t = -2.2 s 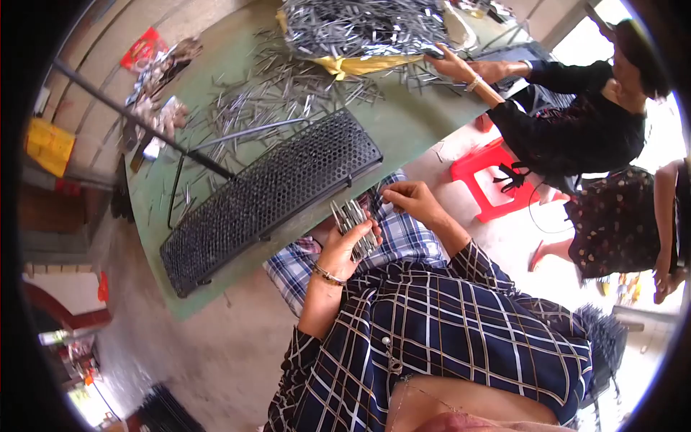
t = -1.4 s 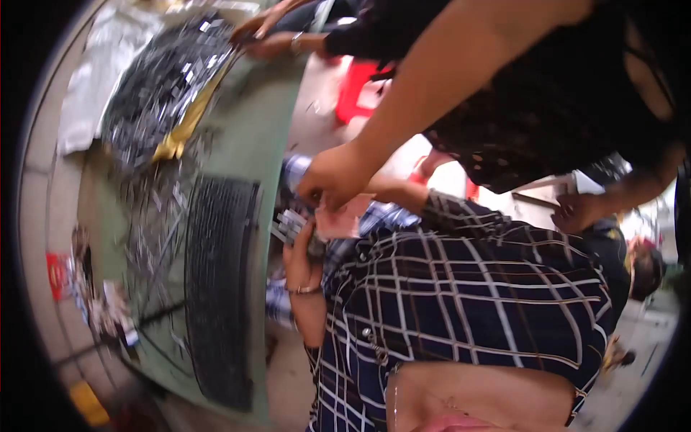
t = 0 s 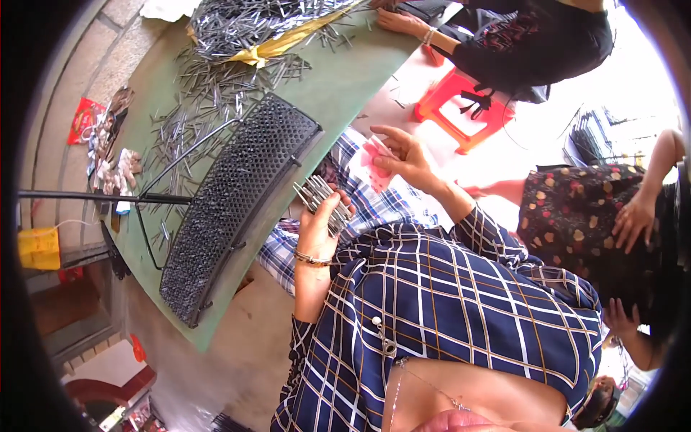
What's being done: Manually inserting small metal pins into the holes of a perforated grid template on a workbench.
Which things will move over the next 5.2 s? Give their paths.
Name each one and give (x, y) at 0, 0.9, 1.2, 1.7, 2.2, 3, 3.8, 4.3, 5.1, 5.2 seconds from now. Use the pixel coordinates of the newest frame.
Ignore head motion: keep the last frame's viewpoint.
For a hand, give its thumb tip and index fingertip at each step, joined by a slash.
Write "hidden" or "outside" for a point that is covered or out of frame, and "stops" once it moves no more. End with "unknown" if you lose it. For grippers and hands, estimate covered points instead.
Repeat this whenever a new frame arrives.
bundle of metal pins: (324, 203) (307, 197) (312, 194) (320, 189) (326, 183) (332, 172) (339, 170) (313, 180) (277, 209) (273, 217)
pink banknote: (376, 164) (330, 177) (328, 183) (341, 176) (366, 162) (368, 148) (367, 156) (330, 152) (277, 175) (271, 182)
left hand: (335, 197)/(334, 188) (321, 189)/(322, 179) (323, 189)/(323, 179) (332, 189)/(333, 177) (340, 186)/(341, 175) (347, 174)/(347, 159) (355, 177)/(354, 169) (332, 178)/(327, 169) (290, 201)/(284, 189) (285, 206)/(279, 195)
right hand: (376, 163)/(372, 130) (344, 179)/(328, 165) (350, 187)/(332, 180) (360, 183)/(342, 180) (374, 166)/(369, 155) (384, 142)/(373, 146) (369, 142)/(373, 133) (325, 138)/(325, 125) (278, 168)/(283, 176) (273, 176)/(278, 184)

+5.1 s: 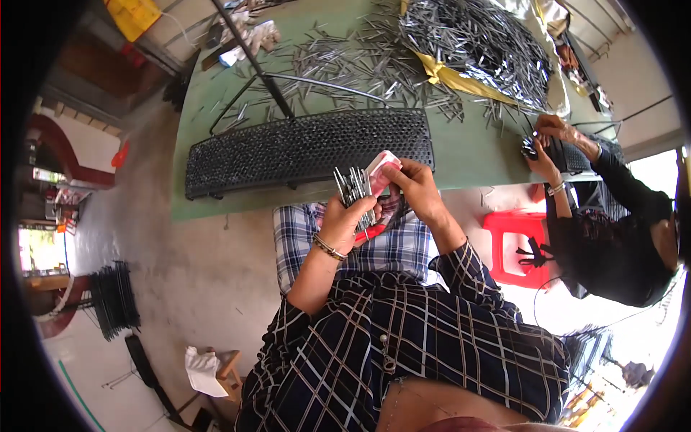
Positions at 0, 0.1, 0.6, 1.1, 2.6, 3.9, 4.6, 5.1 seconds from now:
bundle of metal pins: (356, 193) (348, 195) (322, 207) (326, 203) (376, 202) (354, 210) (333, 221) (346, 224)
pink banknote: (381, 172) (374, 172) (365, 175) (355, 195) (409, 188) hidden hidden hidden
left hand: (372, 199)/(374, 185) (365, 198)/(367, 185) (338, 209)/(342, 193) (348, 213)/(351, 206) (390, 209)/(395, 197) (367, 219)/(377, 202) (345, 228)/(356, 210) (358, 232)/(369, 215)
right hand: (386, 168)/(383, 176) (379, 169)/(375, 178) (368, 175)/(368, 176) (359, 190)/(359, 187) (420, 200)/(421, 191) (412, 276)/(418, 253) (403, 254)/(403, 241) (392, 265)/(401, 240)

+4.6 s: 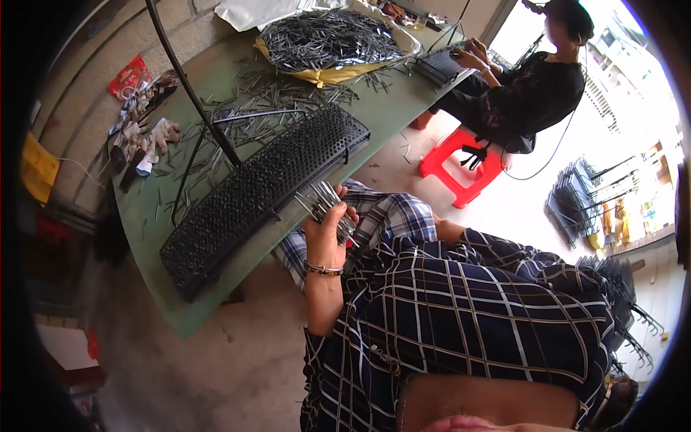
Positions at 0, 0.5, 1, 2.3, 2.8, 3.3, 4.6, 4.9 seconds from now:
bundle of metal pins: (328, 208) (339, 204) (347, 200) (343, 196) (336, 169) (347, 165) stops
small bunch of metal pins: hidden hidden hidden hidden hidden hidden (361, 118) (344, 117)
left hand: (341, 204)/(338, 189) (353, 200)/(350, 186) (362, 198)/(358, 183) (350, 187)/(349, 179) (356, 161)/(348, 155) (356, 159)/(353, 154) (360, 156)/(359, 155) (361, 159)/(361, 160)
right hand: (388, 220)/(379, 212) (389, 225)/(379, 203) (385, 213)/(374, 203) (439, 220)/(433, 219) (349, 152)/(342, 160) (361, 138)/(352, 154) (358, 107)/(355, 109) (342, 107)/(339, 106)

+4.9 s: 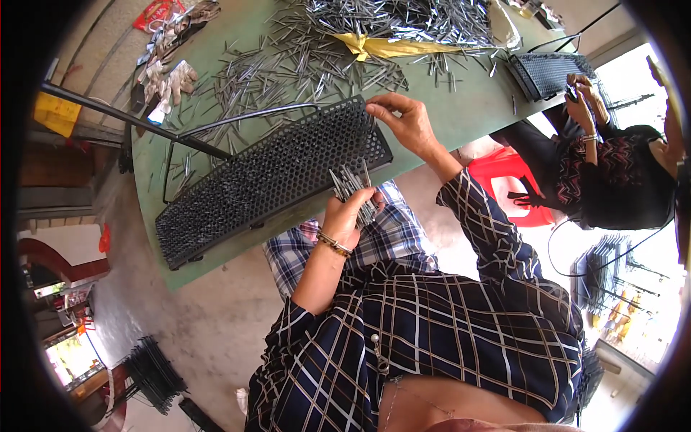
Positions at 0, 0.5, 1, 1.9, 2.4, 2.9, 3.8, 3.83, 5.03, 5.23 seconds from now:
bundle of metal pins: (355, 191) (353, 192) (354, 195) (349, 191) (343, 194) (319, 211) (308, 213) (308, 214) (316, 211) (315, 210)
left hand: (372, 189)/(374, 187) (369, 191)/(371, 189) (369, 193)/(373, 193) (365, 190)/(368, 189) (358, 192)/(359, 185) (333, 210)/(336, 200) (324, 208)/(323, 200) (323, 208)/(323, 201) (327, 206)/(330, 199) (329, 206)/(331, 198)
right hand: (370, 110)/(370, 104) (366, 130)/(363, 120) (371, 131)/(368, 120) (373, 128)/(369, 117) (349, 167)/(349, 161) (296, 151)/(293, 137) (296, 170)/(294, 162) (300, 176)/(300, 169) (298, 162)/(295, 154) (298, 165)/(295, 156)

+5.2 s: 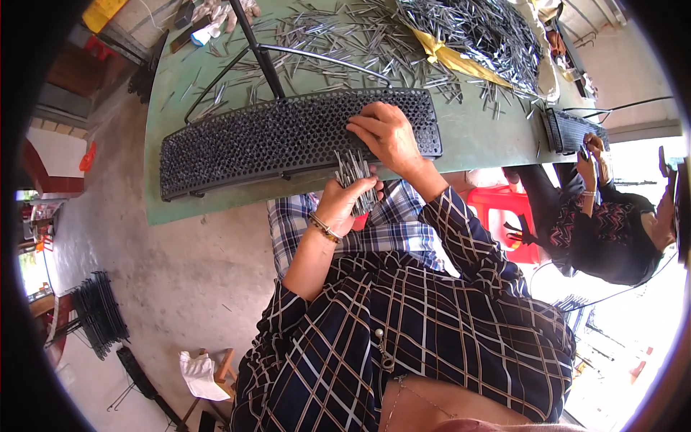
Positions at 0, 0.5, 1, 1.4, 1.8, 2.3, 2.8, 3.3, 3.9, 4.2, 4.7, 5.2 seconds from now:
bundle of metal pins: (356, 179) (358, 180) (360, 176) (370, 181) (372, 183) (365, 185) (368, 186) (367, 185) (365, 178) (379, 176) (383, 177) (372, 176)
left hand: (373, 180)/(375, 173) (373, 182)/(376, 174) (375, 183)/(378, 174) (388, 189)/(387, 185) (387, 191)/(389, 182) (379, 186)/(384, 178) (382, 188)/(384, 179) (382, 187)/(384, 178) (381, 178)/(384, 172) (394, 174)/(397, 168) (394, 177)/(394, 168) (386, 178)/(386, 169)
right hand: (357, 129)/(357, 120) (359, 132)/(357, 122) (357, 146)/(361, 148) (359, 149)/(363, 147) (379, 112)/(376, 115) (372, 117)/(370, 111) (369, 130)/(365, 117) (364, 132)/(359, 120) (383, 142)/(383, 137) (392, 154)/(389, 156) (394, 153)/(390, 154) (390, 148)/(387, 148)

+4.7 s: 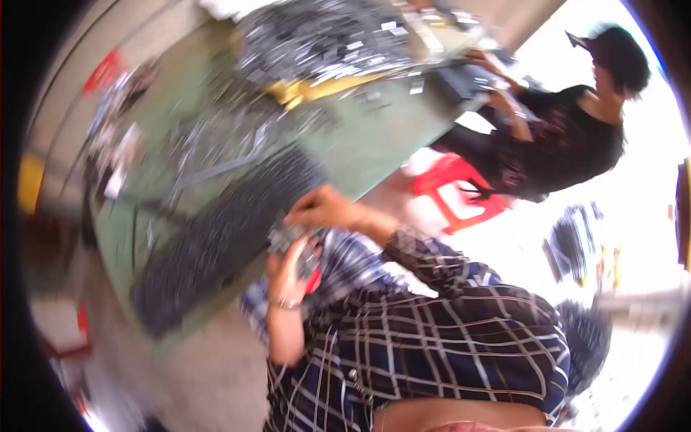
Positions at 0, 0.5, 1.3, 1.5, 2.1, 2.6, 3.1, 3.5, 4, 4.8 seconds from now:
bundle of metal pins: (296, 244) (286, 249) (289, 254) (288, 254) (292, 241) (277, 271) (271, 280) (273, 278) (275, 276) (273, 269)
small bunch of metal pins: hidden hidden (291, 214) (293, 209) (270, 194) hidden hidden hidden hidden hidden
left hand: (303, 240)/(302, 230) (297, 245)/(296, 235) (298, 248)/(299, 240) (298, 248)/(298, 240) (302, 235)/(300, 228) (285, 263)/(287, 256) (277, 270)/(281, 265) (280, 269)/(282, 263) (282, 268)/(285, 261) (281, 258)/(280, 251)
right hand: (290, 221)/(291, 221) (285, 219)/(286, 217) (281, 198)/(284, 199) (286, 190)/(288, 189) (268, 183)/(269, 178) (237, 224)/(236, 215) (227, 233)/(223, 223) (231, 243)/(227, 236) (234, 243)/(234, 236) (262, 168)/(262, 158)

